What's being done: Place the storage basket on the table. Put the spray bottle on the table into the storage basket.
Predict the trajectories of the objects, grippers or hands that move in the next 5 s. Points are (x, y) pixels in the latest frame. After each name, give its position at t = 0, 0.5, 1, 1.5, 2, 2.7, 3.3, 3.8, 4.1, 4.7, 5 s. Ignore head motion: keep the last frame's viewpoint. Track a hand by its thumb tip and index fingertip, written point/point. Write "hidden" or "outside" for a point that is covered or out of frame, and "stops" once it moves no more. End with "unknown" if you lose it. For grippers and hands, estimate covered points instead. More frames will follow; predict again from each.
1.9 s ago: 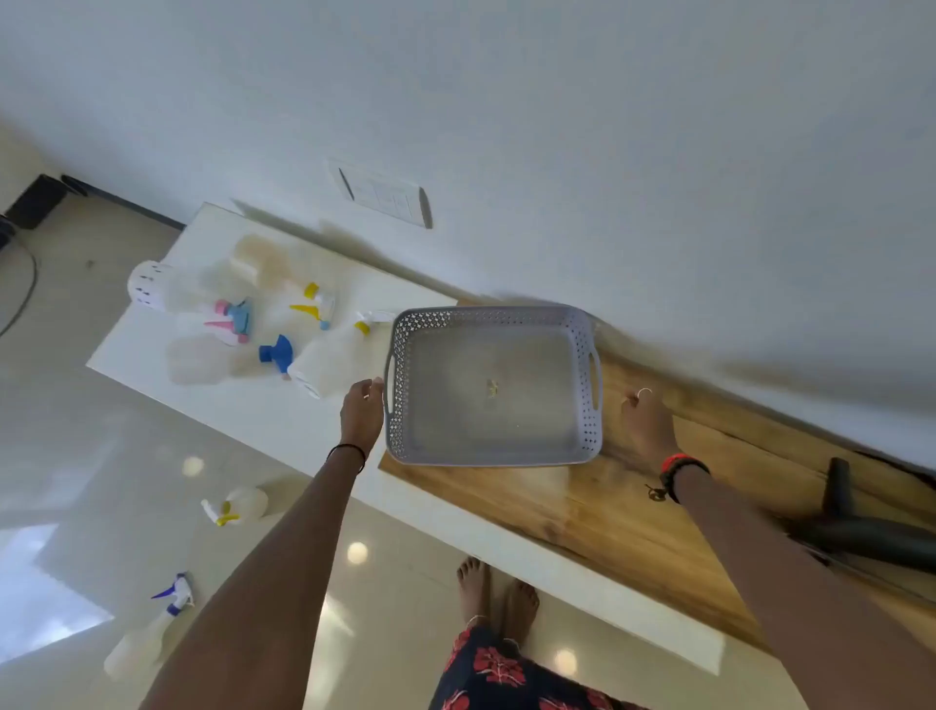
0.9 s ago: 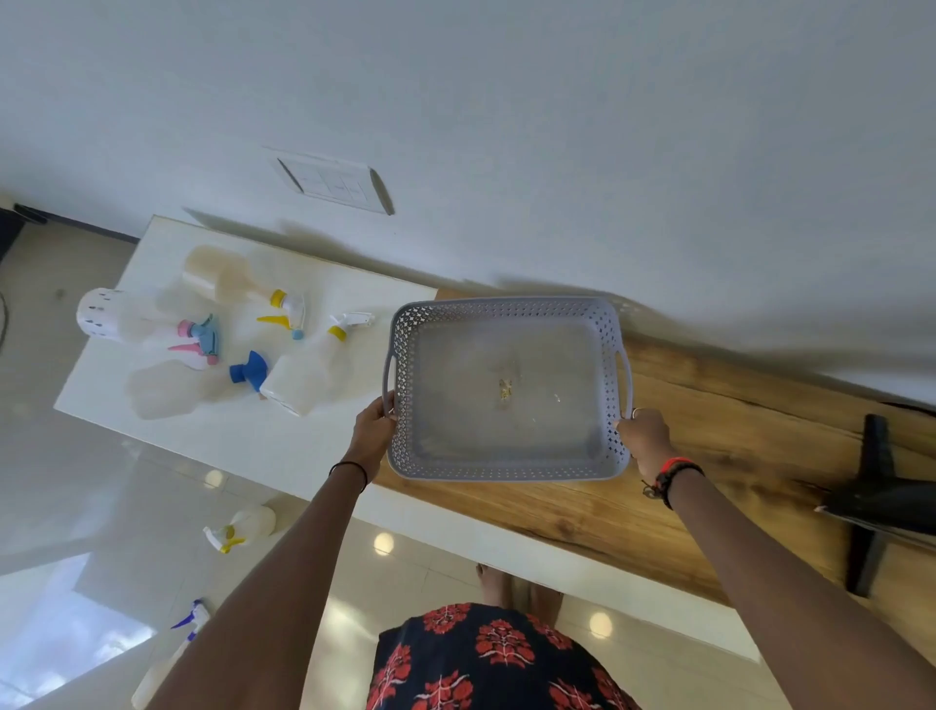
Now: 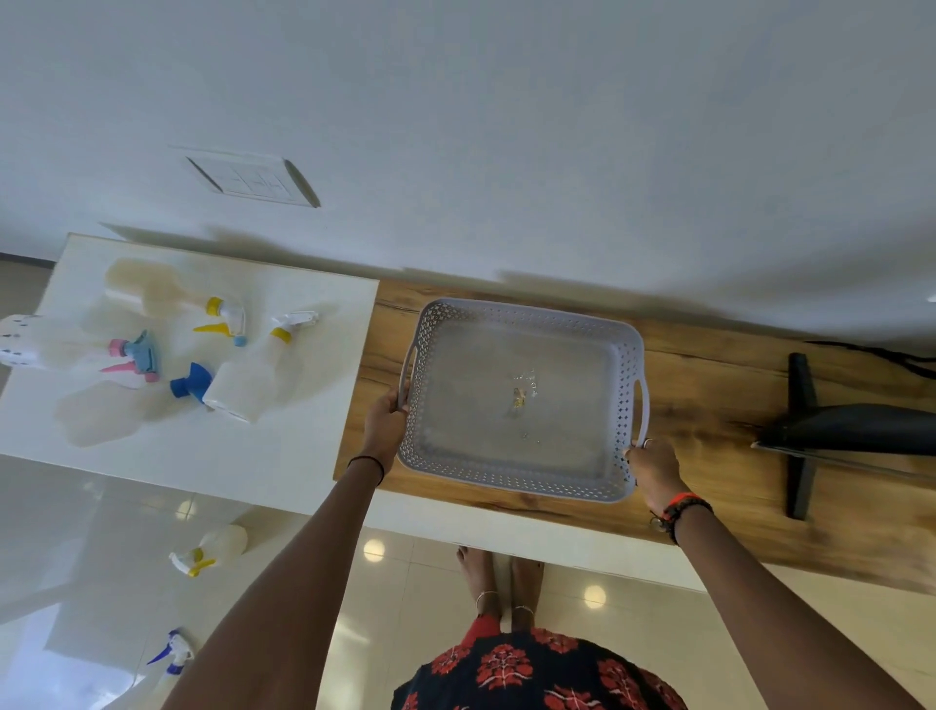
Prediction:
white spray bottle with yellow collar and white trigger: (253, 370) (253, 370) (253, 370) (253, 370) (253, 370) (276, 351) (430, 350) (478, 370) (472, 376) (469, 368) (457, 349)
left hand: (404, 417)/(420, 397) (408, 396)/(385, 390) (315, 401)/(308, 396) (222, 405)/(203, 398) (258, 380)/(223, 374) (274, 387)/(250, 348) (414, 406)/(396, 337) (459, 406)/(455, 344) (449, 401)/(448, 347) (439, 406)/(441, 390) (428, 385)/(434, 372)
right hand: (631, 452)/(623, 456) (622, 438)/(643, 439) (567, 381)/(594, 364) (359, 375)/(356, 380) (284, 379)/(278, 378) (289, 344)/(282, 355) (450, 345)/(449, 333) (500, 378)/(500, 362) (494, 388)/(502, 374) (496, 375)/(496, 369) (481, 362)/(481, 356)

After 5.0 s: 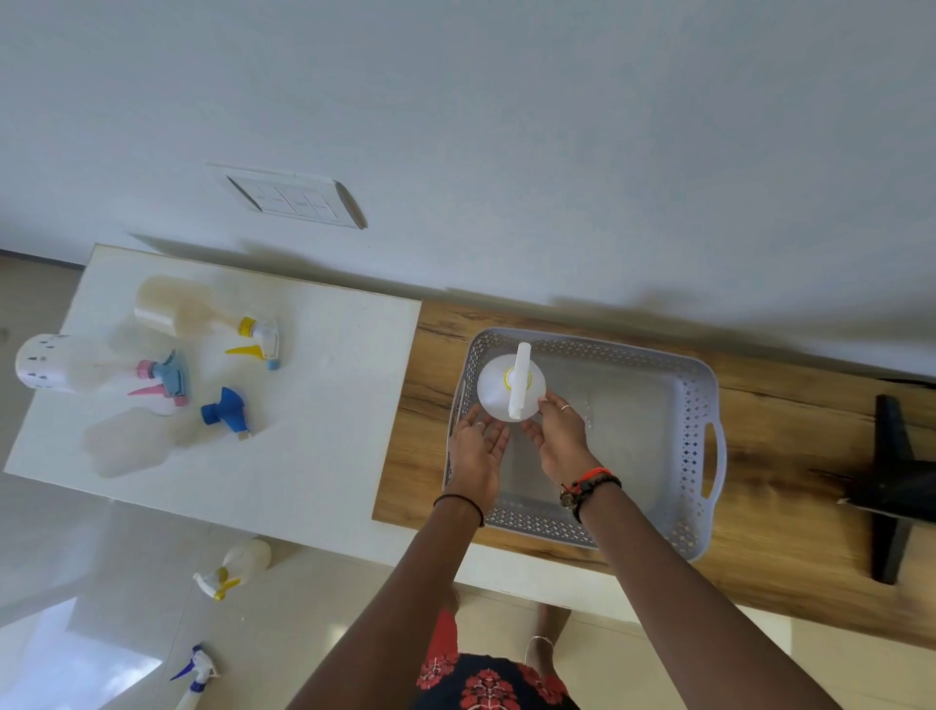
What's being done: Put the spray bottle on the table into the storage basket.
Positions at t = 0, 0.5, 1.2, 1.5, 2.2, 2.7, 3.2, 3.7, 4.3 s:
white spray bottle with yellow collar and white trigger: (512, 385) (512, 360) stops
spray bottle with blue head: (155, 435) (155, 435) (155, 435) (155, 435) (155, 435) (169, 433) (285, 469) (541, 469) (578, 421)
left hand: (481, 425)/(485, 407) (488, 405)/(487, 384) (408, 445)/(417, 436) (290, 452)/(302, 440) (155, 465)/(114, 410) (171, 474)/(133, 421) (288, 526)/(249, 455) (529, 527)/(492, 433) (579, 458)/(549, 399)
right hand: (539, 401)/(536, 391) (534, 382)/(535, 369) (488, 444)/(483, 449) (389, 442)/(391, 452) (174, 471)/(199, 468) (196, 460)/(197, 454) (303, 474)/(294, 481) (559, 482)/(548, 470) (604, 428)/(606, 420)

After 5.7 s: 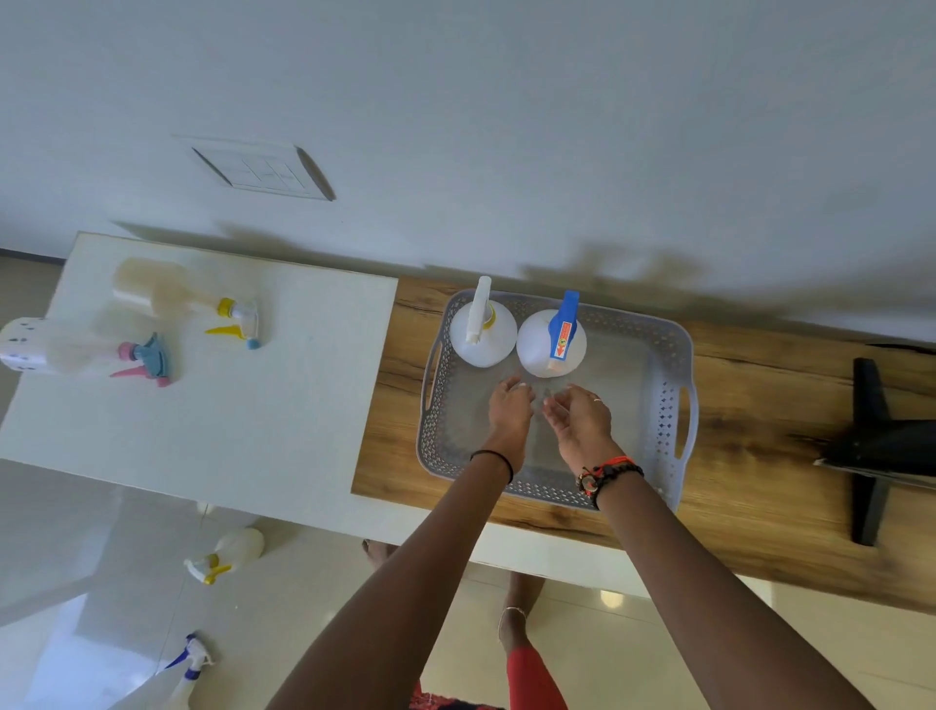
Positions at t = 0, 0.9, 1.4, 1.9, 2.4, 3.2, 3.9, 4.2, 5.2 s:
spray bottle with light blue and pink head: (73, 348) (73, 348) (73, 348) (80, 355) (92, 407) (347, 401) (597, 430) (617, 409) (629, 357)
left hand: (525, 394)/(519, 380) (167, 417)/(188, 411) (59, 380)/(36, 315) (57, 388)/(45, 333) (98, 453)/(60, 400) (353, 453)/(321, 379) (563, 436)/(569, 396) (584, 415)/(581, 383) (590, 385)/(586, 374)
right hand: (560, 395)/(559, 384) (268, 379)/(265, 377) (91, 374)/(99, 371) (84, 386)/(100, 385) (115, 421)/(120, 424) (381, 427)/(372, 412) (626, 440)/(613, 431) (642, 419)/(633, 412) (643, 387)/(631, 386)

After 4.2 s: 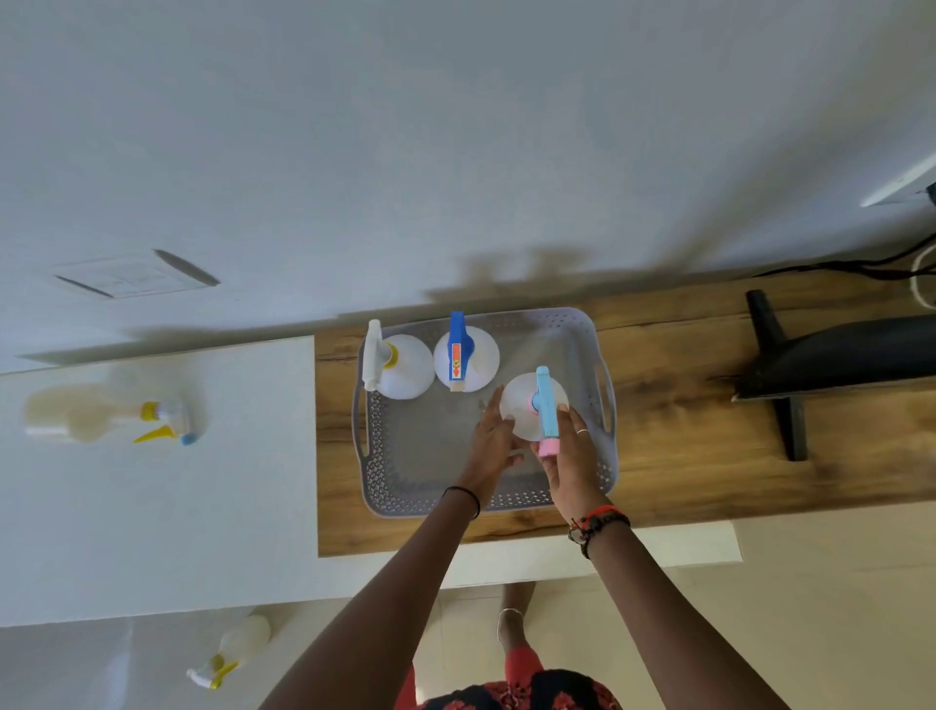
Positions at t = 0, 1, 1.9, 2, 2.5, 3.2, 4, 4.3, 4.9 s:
spray bottle with light blue and pink head: (535, 405) (536, 357) (552, 349) stops
beige spray bottle with yellow trigger and blue nozzle: (97, 413) (97, 413) (97, 413) (97, 413) (97, 413) (108, 420) (322, 446) (399, 437) (407, 441)
left hand: (510, 420)/(503, 389) (509, 390)/(507, 378) (246, 502)/(254, 481) (188, 502)/(197, 482) (44, 458)/(33, 419) (95, 455)/(66, 399) (310, 496)/(282, 420) (397, 478)/(364, 411) (401, 468)/(378, 417)
right hand: (561, 408)/(557, 402) (559, 376)/(552, 377) (333, 457)/(311, 468) (280, 460)/(261, 471) (100, 451)/(96, 451) (110, 456)/(116, 435) (347, 475)/(341, 454) (419, 449)/(422, 433) (423, 448)/(431, 437)

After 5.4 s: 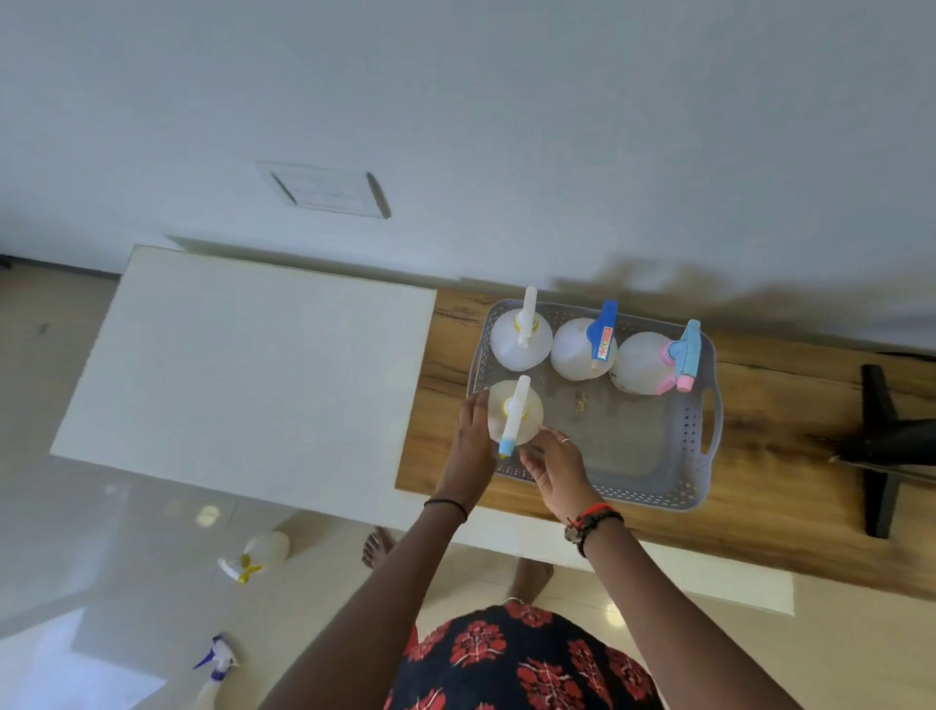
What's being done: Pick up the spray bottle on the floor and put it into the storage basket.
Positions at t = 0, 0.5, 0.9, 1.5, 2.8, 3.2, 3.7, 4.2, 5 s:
spray bottle with dark blue trigger and collar: (208, 692) (208, 692) (208, 692) (208, 692) outside outside outside (289, 615) (606, 461)
left hand: (479, 442)/(485, 391) (386, 517)/(384, 493) outside/(182, 694) outside outside outside outside outside/(238, 638) (570, 525)/(566, 449)
right hand: (537, 433)/(532, 426) (512, 504)/(509, 499) (324, 625)/(327, 621) outside outside outside outside (294, 615)/(307, 617) (633, 453)/(625, 446)

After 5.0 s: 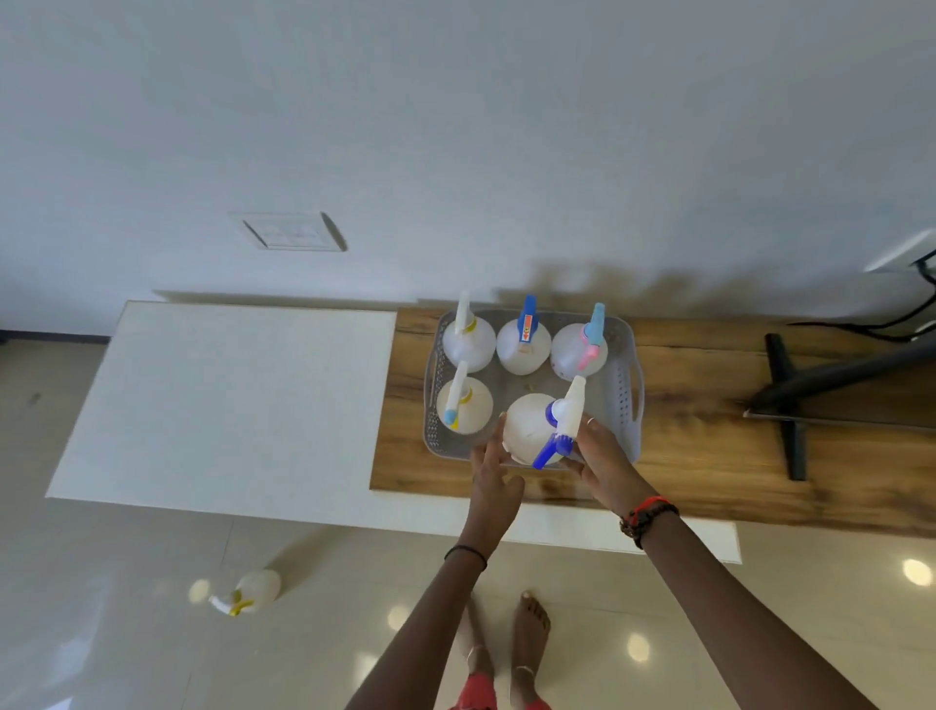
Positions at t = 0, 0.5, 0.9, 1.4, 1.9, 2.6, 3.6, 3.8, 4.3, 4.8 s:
spray bottle with dark blue trigger and collar: (540, 426) (533, 412) (526, 406) stops
spray bottle with yellow trigger and yellow nozzle: (253, 591) (253, 591) (253, 591) (253, 591) (253, 591) (253, 591) (252, 590) (260, 587) (225, 591) (157, 603)
left hand: (512, 482)/(503, 418) (527, 444)/(521, 411) (518, 444)/(512, 415) (514, 452)/(510, 422) (466, 507)/(463, 492) (200, 651)/(219, 651) (221, 602)/(236, 601) (236, 595)/(251, 593) (198, 608)/(208, 594) (110, 650)/(124, 606)
right hand: (559, 415)/(552, 410) (551, 402)/(543, 405) (545, 394)/(538, 396) (556, 386)/(542, 398) (553, 453)/(535, 464) (317, 581)/(318, 588) (251, 571)/(261, 568) (254, 572)/(265, 565) (218, 579)/(228, 568) (146, 591)/(168, 575)

